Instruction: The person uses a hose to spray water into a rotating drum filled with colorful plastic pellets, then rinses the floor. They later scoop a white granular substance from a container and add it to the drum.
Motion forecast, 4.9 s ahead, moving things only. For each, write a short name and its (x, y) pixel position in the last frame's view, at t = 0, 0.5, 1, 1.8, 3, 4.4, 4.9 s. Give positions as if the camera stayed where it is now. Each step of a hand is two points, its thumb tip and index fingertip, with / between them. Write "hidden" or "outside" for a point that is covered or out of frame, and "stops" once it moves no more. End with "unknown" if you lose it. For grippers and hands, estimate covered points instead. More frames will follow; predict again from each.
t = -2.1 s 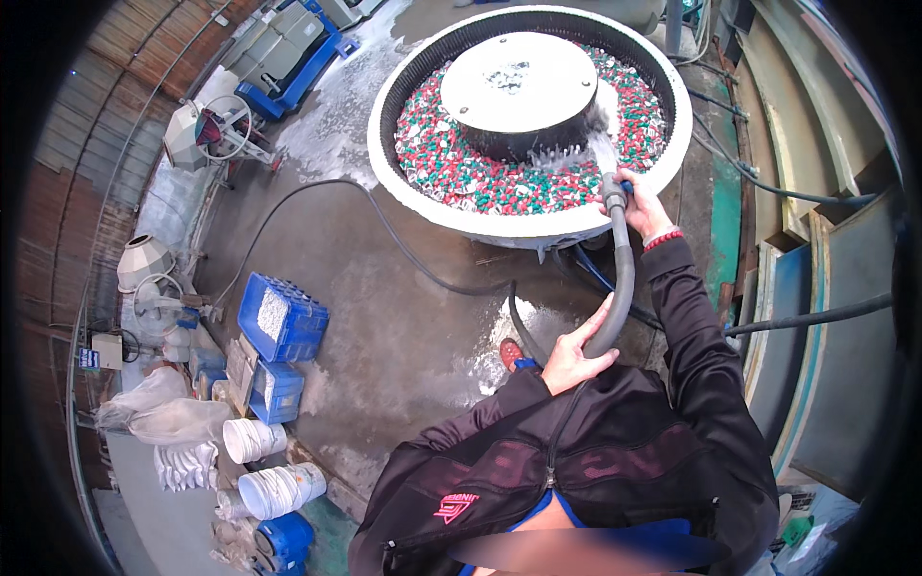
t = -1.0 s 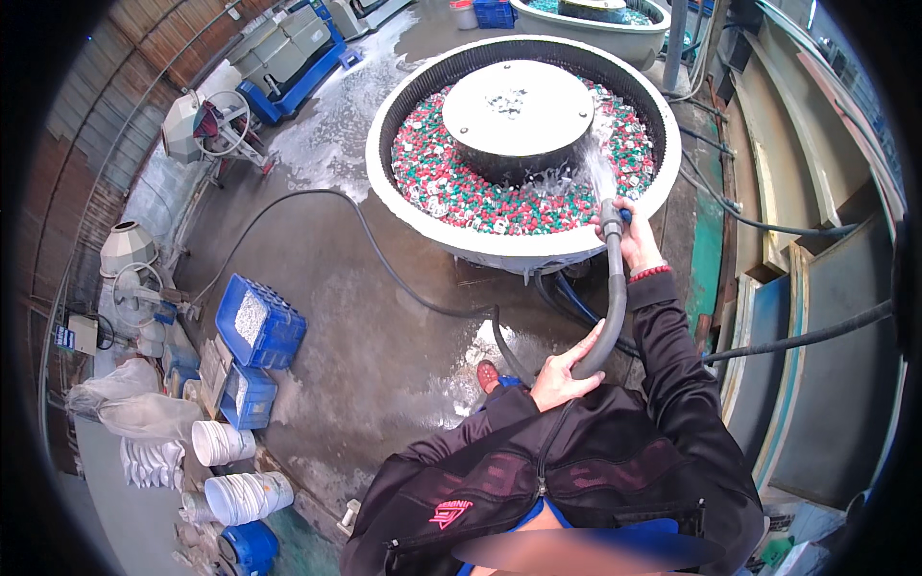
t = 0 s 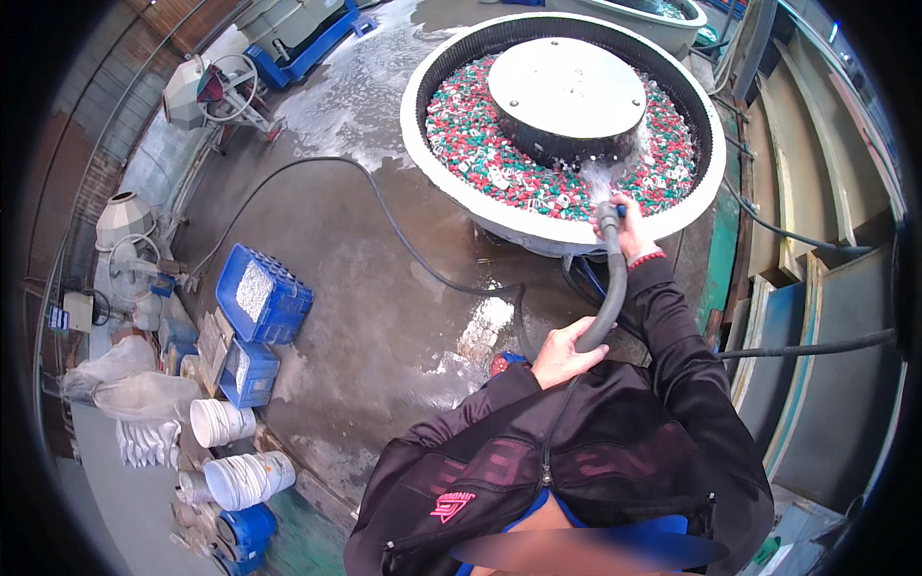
long dark grey hose with blue valve nozzle: (615, 292) (559, 297) (629, 301) (635, 283) (637, 294) (560, 382) (590, 372)
left hand: (604, 351)/(608, 325) (547, 356)/(552, 327) (597, 365)/(608, 342) (614, 352)/(615, 318) (592, 377)/(604, 340) (504, 398)/(529, 376) (550, 403)/(563, 378)
right hand: (613, 197)/(602, 205) (560, 198)/(550, 209) (648, 203)/(635, 206) (659, 217)/(655, 191) (662, 219)/(669, 194) (641, 396)/(624, 397) (685, 340)/(685, 333)

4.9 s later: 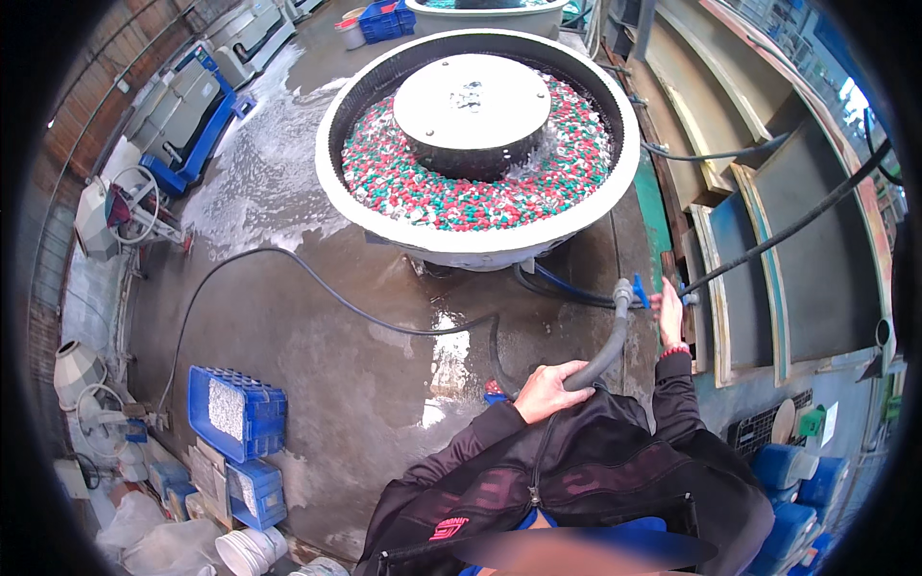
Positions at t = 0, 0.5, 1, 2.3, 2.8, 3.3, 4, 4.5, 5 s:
long dark grey hose with blue valve nozzle: (611, 350) (701, 338) (717, 296) (677, 146) (658, 141) (655, 137) (648, 288) (598, 364) (442, 394)
left hand: (590, 393)/(588, 367) (691, 376)/(690, 362) (735, 342)/(734, 332) (698, 164)/(697, 163) (680, 161)/(677, 159) (673, 157)/(661, 149) (661, 295)/(635, 278) (634, 358)/(604, 369) (484, 385)/(455, 390)
right hand: (667, 287)/(662, 281) (700, 261)/(696, 260) (707, 225)/(691, 232) (711, 238)/(705, 241) (704, 209)/(701, 211) (709, 225)/(707, 228) (672, 225)/(671, 229) (609, 248)/(610, 254) (593, 277)/(587, 277)

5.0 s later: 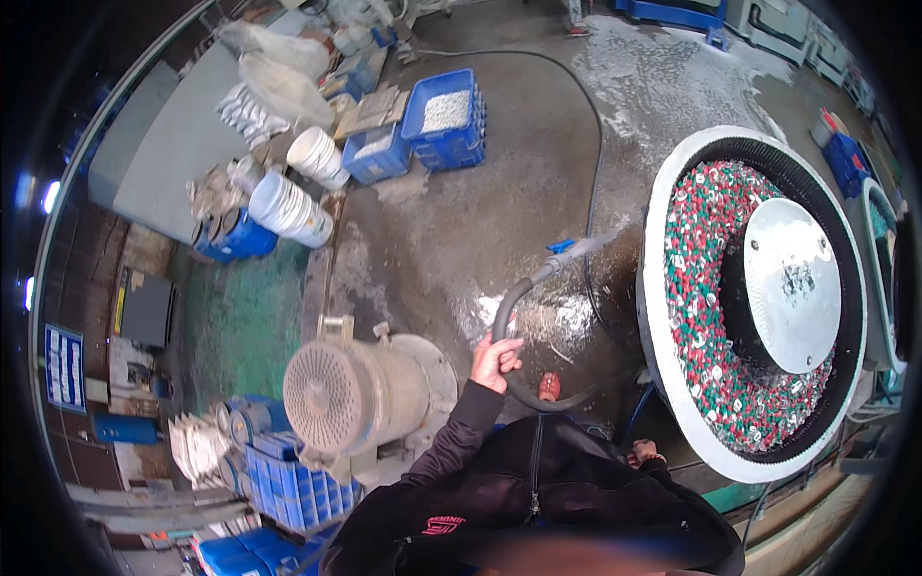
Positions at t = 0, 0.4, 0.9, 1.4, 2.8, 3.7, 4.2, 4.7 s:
long dark grey hose with blue valve nozzle: (506, 305) (504, 221) (521, 132) (542, 119) (570, 54) (591, 47) (611, 31) (672, 69)
left hand: (517, 343)/(511, 317) (514, 243)/(514, 225) (521, 146)/(530, 141) (534, 102)/(541, 103) (569, 51)/(571, 50) (602, 39)/(601, 40) (618, 29)/(618, 28) (666, 46)/(670, 49)
right hand: (633, 447)/(633, 441) (606, 401)/(617, 365) (570, 308)/(600, 290) (559, 236)/(566, 243) (595, 120)/(602, 125) (646, 117)/(645, 116) (663, 122)/(663, 127) (657, 148)/(657, 153)

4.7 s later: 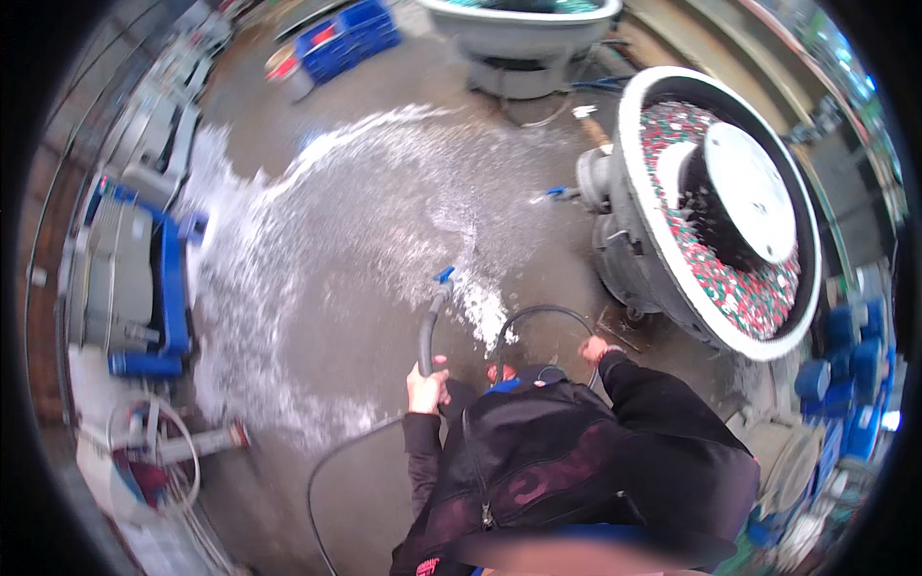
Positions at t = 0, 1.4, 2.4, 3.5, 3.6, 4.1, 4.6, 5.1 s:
long dark grey hose with blue valve nozzle: (425, 343) (382, 252) (324, 440) (197, 331) (190, 318) (166, 297) (159, 265) (172, 222)
left hand: (443, 374)/(438, 361) (378, 275)/(377, 262) (331, 428)/(329, 433) (209, 327)/(208, 328) (202, 313)/(201, 314) (176, 285)/(175, 289) (165, 263)/(166, 263) (179, 221)/(179, 220)
right hand: (580, 352)/(580, 351) (541, 384)/(536, 381) (485, 251)/(480, 252) (366, 252)/(369, 254) (336, 245)/(340, 248) (328, 234)/(333, 235) (282, 236)/(282, 239) (292, 206)/(290, 209)

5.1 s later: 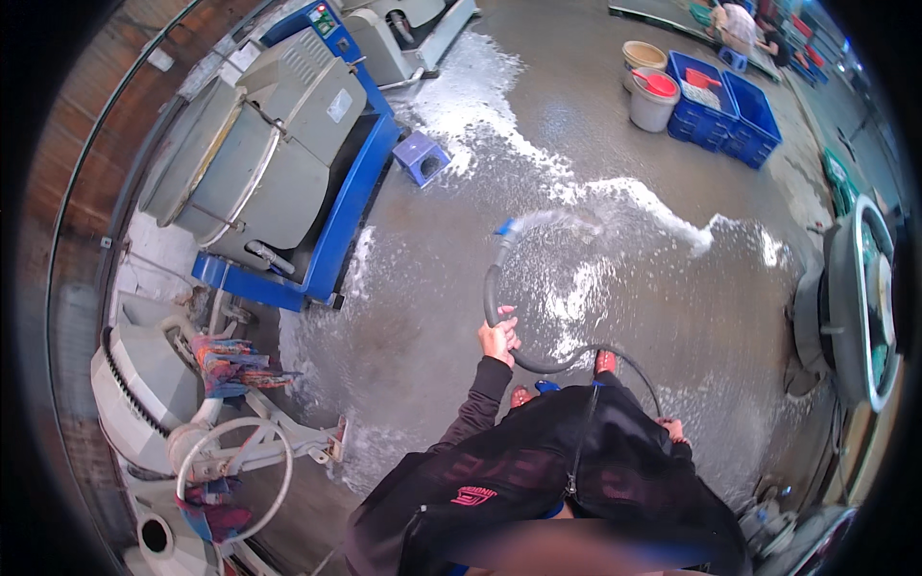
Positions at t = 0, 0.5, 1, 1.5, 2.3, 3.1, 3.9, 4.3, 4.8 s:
long dark grey hose with blue valve nozzle: (491, 295) (535, 213) (519, 162) (480, 110) (465, 73) (477, 272) (437, 465) (337, 408) (409, 491)
left hand: (515, 319)/(511, 310) (575, 226)/(565, 222) (548, 179)/(542, 174) (500, 121)/(496, 117) (494, 79)/(487, 77) (499, 260)/(488, 271) (452, 443)/(442, 453) (354, 392)/(344, 399) (411, 467)/(412, 476)
right hand: (661, 423)/(655, 420) (721, 356)/(714, 350) (674, 300)/(665, 298) (647, 251)/(642, 250) (657, 185)/(652, 183) (619, 151)/(615, 157) (502, 232)/(501, 239) (477, 238)/(482, 246) (374, 286)/(373, 289)

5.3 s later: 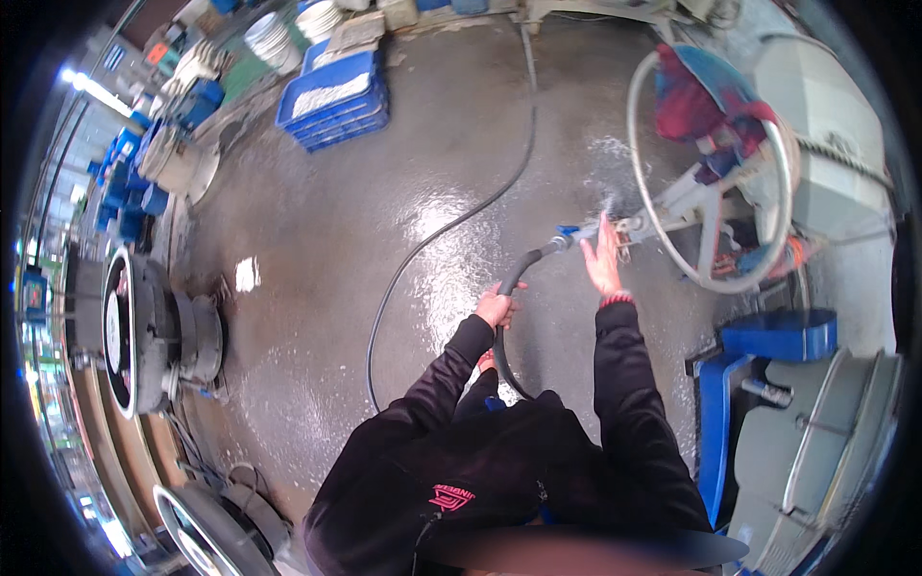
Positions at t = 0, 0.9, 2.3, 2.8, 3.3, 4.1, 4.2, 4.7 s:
long dark grey hose with blue valve nozzle: (516, 271) (556, 233) (521, 67) stops
left hand: (514, 309)/(523, 292) (572, 281)/(557, 251) (452, 404)/(448, 407) (365, 310)/(366, 315) (280, 185)/(279, 185) (209, 207)/(207, 210) (199, 177)/(192, 181) (201, 101)/(214, 106)
right hand: (585, 241)/(603, 216) (535, 152)/(538, 131) (754, 103)/(756, 111) (580, 4)/(583, 0) unknown

